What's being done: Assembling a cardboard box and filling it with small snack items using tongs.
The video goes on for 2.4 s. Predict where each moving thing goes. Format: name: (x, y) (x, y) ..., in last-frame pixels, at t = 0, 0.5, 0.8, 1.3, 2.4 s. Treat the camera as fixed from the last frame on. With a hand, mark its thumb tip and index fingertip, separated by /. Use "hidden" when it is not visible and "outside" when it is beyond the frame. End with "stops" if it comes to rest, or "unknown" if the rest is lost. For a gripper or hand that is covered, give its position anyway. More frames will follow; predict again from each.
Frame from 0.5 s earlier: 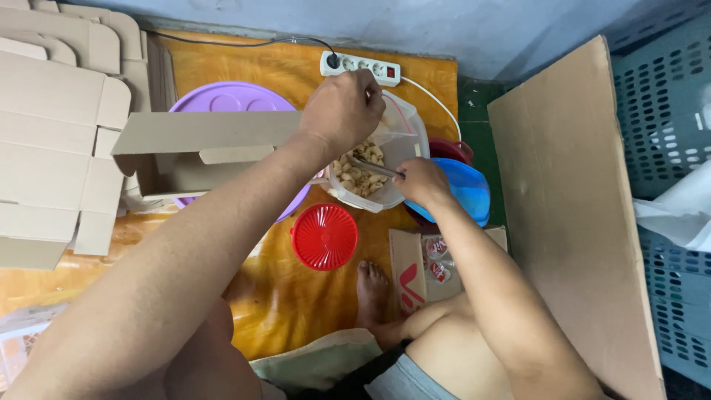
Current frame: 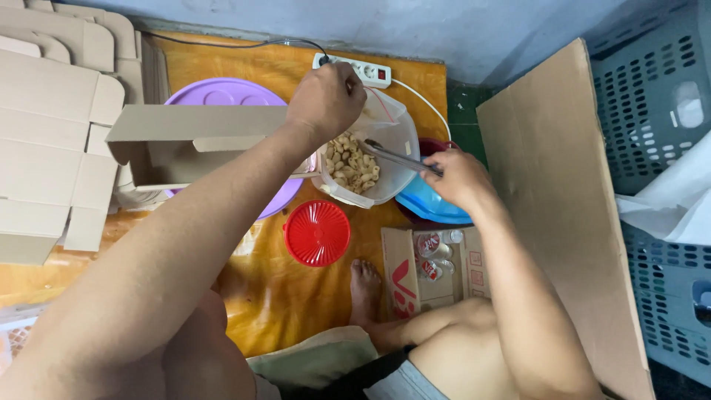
metal tongs: (402, 160) (501, 179) (474, 190) (500, 180) (458, 329)
clear plastic zip bag: (372, 113) (366, 116) (363, 120) (367, 121) (250, 78)
small pale snack piece: (372, 143) (415, 109) (385, 120) hidden hidden
left hand: (353, 87)/(351, 94) (346, 91)/(345, 95) (349, 94)/(345, 99) (354, 89)/(353, 98) (227, 150)/(209, 112)
right hand: (427, 176)/(429, 164) (537, 225)/(541, 197) (520, 238)/(522, 204) (535, 233)/(547, 194) (452, 356)/(457, 343)

